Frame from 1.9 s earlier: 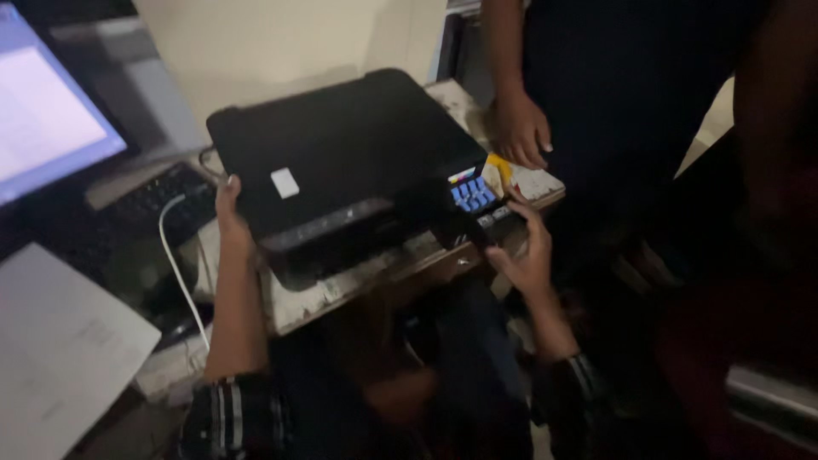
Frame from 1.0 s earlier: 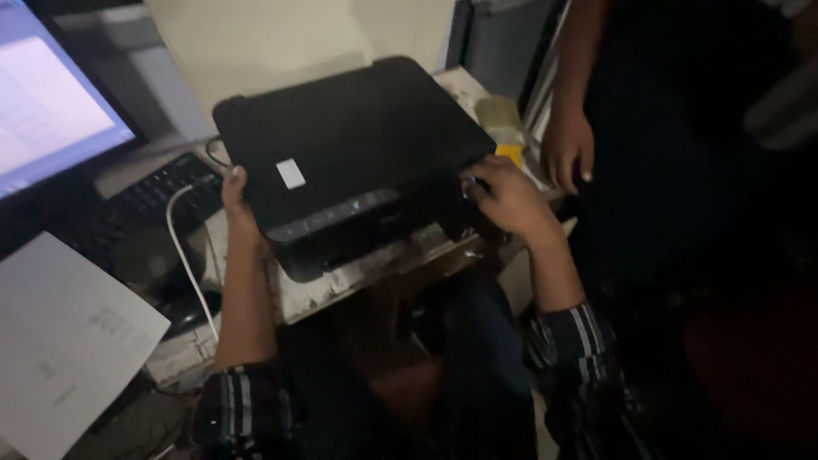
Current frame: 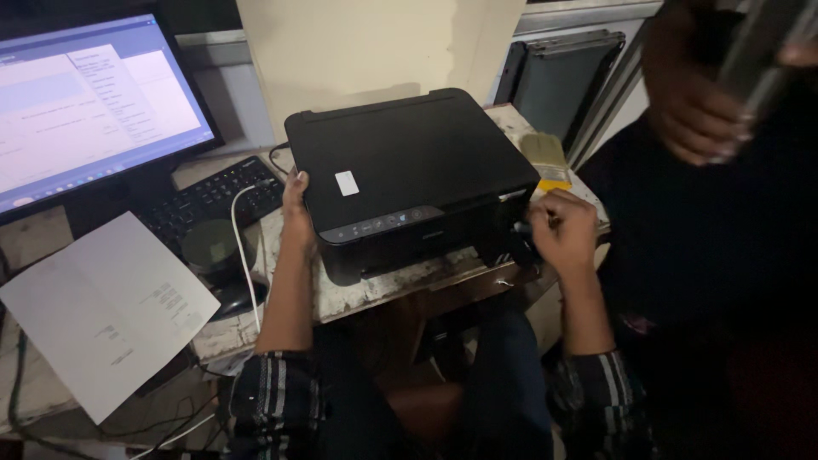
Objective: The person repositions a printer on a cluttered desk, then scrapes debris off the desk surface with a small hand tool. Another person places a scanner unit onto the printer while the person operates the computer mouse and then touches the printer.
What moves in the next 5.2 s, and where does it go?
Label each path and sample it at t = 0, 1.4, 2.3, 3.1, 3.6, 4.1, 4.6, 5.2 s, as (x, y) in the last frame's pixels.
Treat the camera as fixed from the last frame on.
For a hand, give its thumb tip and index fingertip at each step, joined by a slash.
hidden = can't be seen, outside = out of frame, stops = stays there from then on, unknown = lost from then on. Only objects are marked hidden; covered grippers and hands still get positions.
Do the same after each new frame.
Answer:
black Epson printer: (409, 181) (439, 175) (422, 174) (404, 203) (446, 180) (432, 179) (565, 159) outside
left hand: (302, 175)/(310, 158) (341, 166)/(349, 159) (345, 162)/(351, 153) (316, 198)/(315, 200) (357, 173)/(360, 167) (334, 185)/(327, 177) (391, 169)/(393, 153) outside
right hand: (539, 207)/(538, 211) (579, 101)/(544, 120) (786, 84)/(756, 70) outside (656, 191)/(644, 181) (541, 239)/(573, 185) (690, 324)/(797, 295) outside

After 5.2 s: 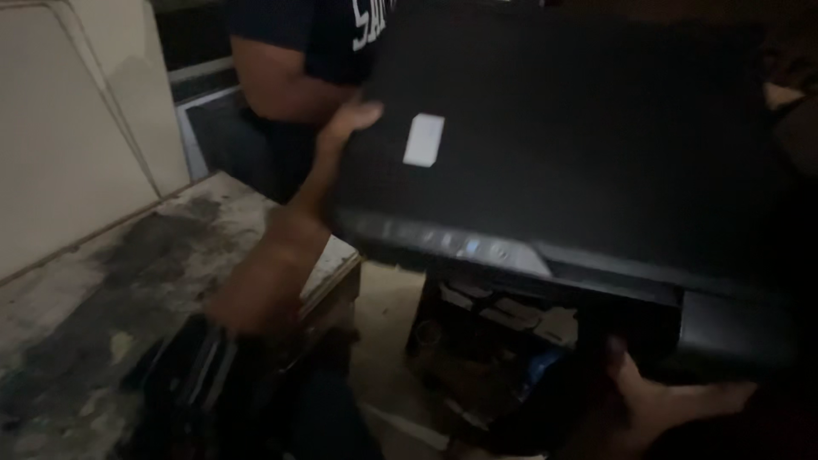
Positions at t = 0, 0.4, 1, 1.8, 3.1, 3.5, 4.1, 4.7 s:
black Epson printer: (569, 172) (694, 144) (625, 122) (632, 70) hidden hidden hidden hidden
paintbrush with yellow and red handle: (274, 244) (274, 244) (274, 244) (274, 244) (274, 244) (274, 244) (274, 244) (218, 226)
left hand: (374, 107)/(408, 99) (526, 38)/(541, 48) (509, 6)/(528, 8) (478, 121)/(485, 70) (294, 331)/(295, 307) (198, 364)/(173, 340) outside outside
right hand: (611, 349)/(729, 356) (661, 304)/(776, 335) (657, 248)/(758, 271) (680, 90)/(796, 80) unknown

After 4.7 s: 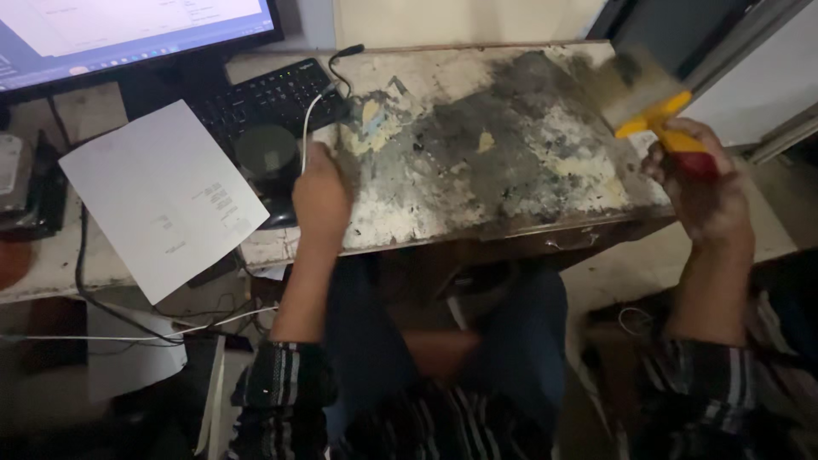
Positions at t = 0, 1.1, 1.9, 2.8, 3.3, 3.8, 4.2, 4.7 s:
paintbrush with yellow and red handle: (654, 112) (443, 85) (747, 65) (584, 152) (633, 203) (703, 215) (761, 230) (755, 200)
left hand: (334, 167)/(326, 154) (365, 185)/(333, 154) (366, 185)/(338, 154) (356, 205)/(345, 169) (333, 181)/(329, 173) (334, 187)/(334, 178) (363, 200)/(353, 175) (374, 186)/(352, 159)
right hand: (704, 158)/(668, 131) (457, 93)/(456, 93) (701, 46)/(695, 55) (598, 191)/(594, 189) (662, 217)/(644, 214) (764, 231)/(766, 233) (780, 264)/(787, 266) (719, 226)/(725, 233)

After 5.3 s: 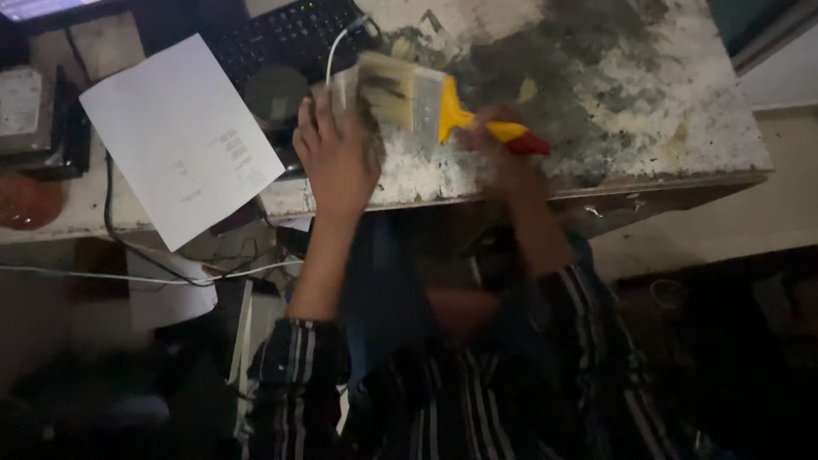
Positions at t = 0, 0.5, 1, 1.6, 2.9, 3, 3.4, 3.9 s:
paintbrush with yellow and red handle: (445, 110) (422, 88) (179, 80) (199, 83) stops
left hand: (369, 142)/(353, 102) (422, 150)/(411, 121) (416, 146)/(403, 123) (407, 150)/(407, 134) (464, 111)/(456, 74) (459, 111)/(450, 77) (442, 103)/(431, 71) (440, 99)/(433, 75)
right hand: (477, 129)/(481, 124) (439, 150)/(437, 128) (200, 141)/(169, 118) (523, 130)/(612, 49) (690, 91)/(662, 90) (706, 95)/(654, 106) (560, 98)/(571, 95) (560, 102)/(573, 95)

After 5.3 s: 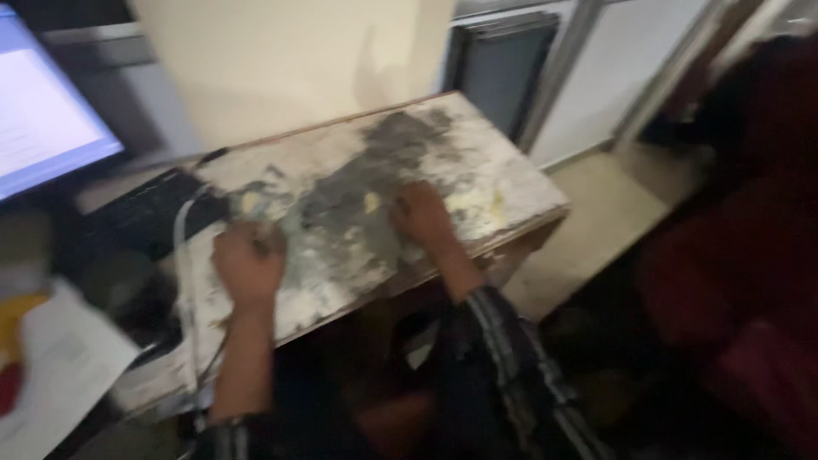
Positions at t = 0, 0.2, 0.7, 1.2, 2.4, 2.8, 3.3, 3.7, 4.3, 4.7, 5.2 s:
left hand: (273, 228)/(258, 225) (268, 236)/(253, 232) (267, 239)/(253, 237) (270, 236)/(248, 226) (278, 243)/(241, 221) (277, 250)/(242, 228) (267, 255)/(238, 236) (274, 251)/(253, 240) (273, 250)/(262, 250) (279, 260)/(260, 235) (286, 269)/(270, 238)
right hand: (390, 206)/(400, 199) (388, 211)/(402, 209) (389, 207)/(401, 203) (392, 205)/(402, 199) (481, 166)/(537, 153) (502, 191)/(456, 191) (374, 243)/(381, 241) (419, 194)/(417, 208) (388, 218)/(400, 231) (394, 224)/(402, 227) (474, 144)/(505, 117)

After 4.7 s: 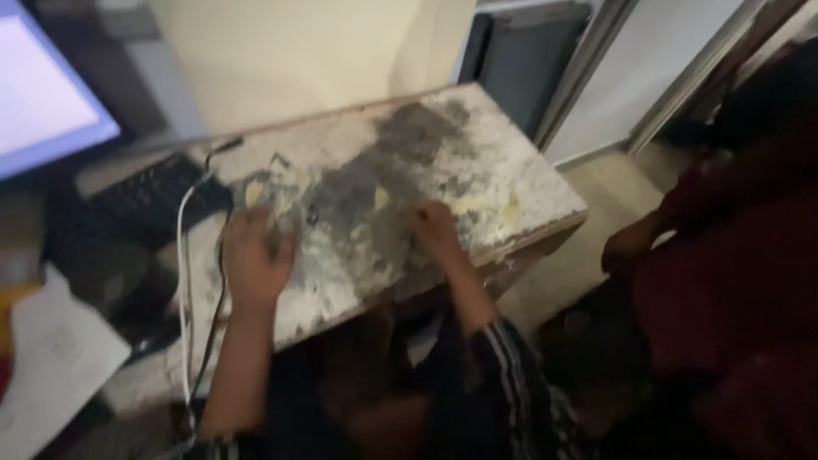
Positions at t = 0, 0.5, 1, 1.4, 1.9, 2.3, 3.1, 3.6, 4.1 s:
left hand: (289, 237)/(270, 211) (296, 246)/(280, 214) (307, 253)/(284, 215) (307, 250)/(288, 217) (295, 237)/(279, 212) (288, 227)/(280, 214) (285, 224)/(277, 212) stops
right hand: (406, 208)/(413, 211) (494, 128)/(528, 101) (767, 34)/outside outside (456, 152)/(431, 144) (349, 236)/(363, 190) (352, 221)/(364, 186) (481, 131)/(544, 106) (717, 60)/outside

